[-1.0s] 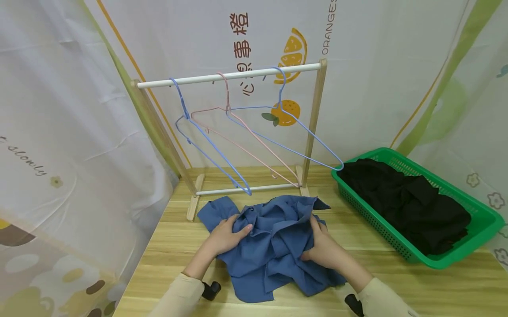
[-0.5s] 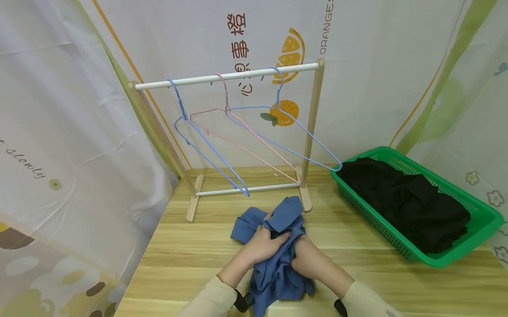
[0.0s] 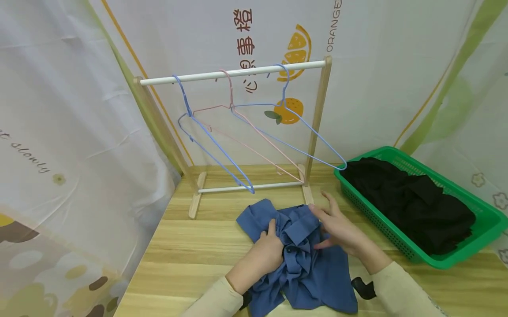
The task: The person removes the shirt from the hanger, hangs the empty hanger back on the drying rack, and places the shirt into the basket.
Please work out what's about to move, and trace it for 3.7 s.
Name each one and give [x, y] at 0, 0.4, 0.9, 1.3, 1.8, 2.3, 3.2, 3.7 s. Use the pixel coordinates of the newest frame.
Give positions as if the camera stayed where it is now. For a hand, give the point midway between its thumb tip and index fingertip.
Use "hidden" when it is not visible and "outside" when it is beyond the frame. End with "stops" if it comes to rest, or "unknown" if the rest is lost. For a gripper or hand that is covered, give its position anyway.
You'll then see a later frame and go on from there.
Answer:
blue button-up shirt: [298, 257] [295, 260] [290, 264] [290, 270] [296, 269] [295, 271] [307, 258] [343, 248]
left hand: [276, 244] [279, 242] [263, 261] [264, 232] [285, 281] [282, 281] [295, 255] [331, 239]
right hand: [306, 205] [303, 246] [306, 263] [301, 267] [305, 271] [305, 288] [315, 266] [358, 253]

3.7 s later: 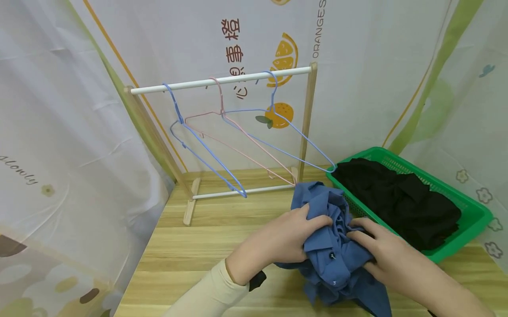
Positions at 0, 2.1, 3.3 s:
blue button-up shirt: [335, 247] [455, 105] [405, 197]
left hand: [323, 239] [445, 84] [390, 201]
right hand: [349, 251] [500, 88] [403, 212]

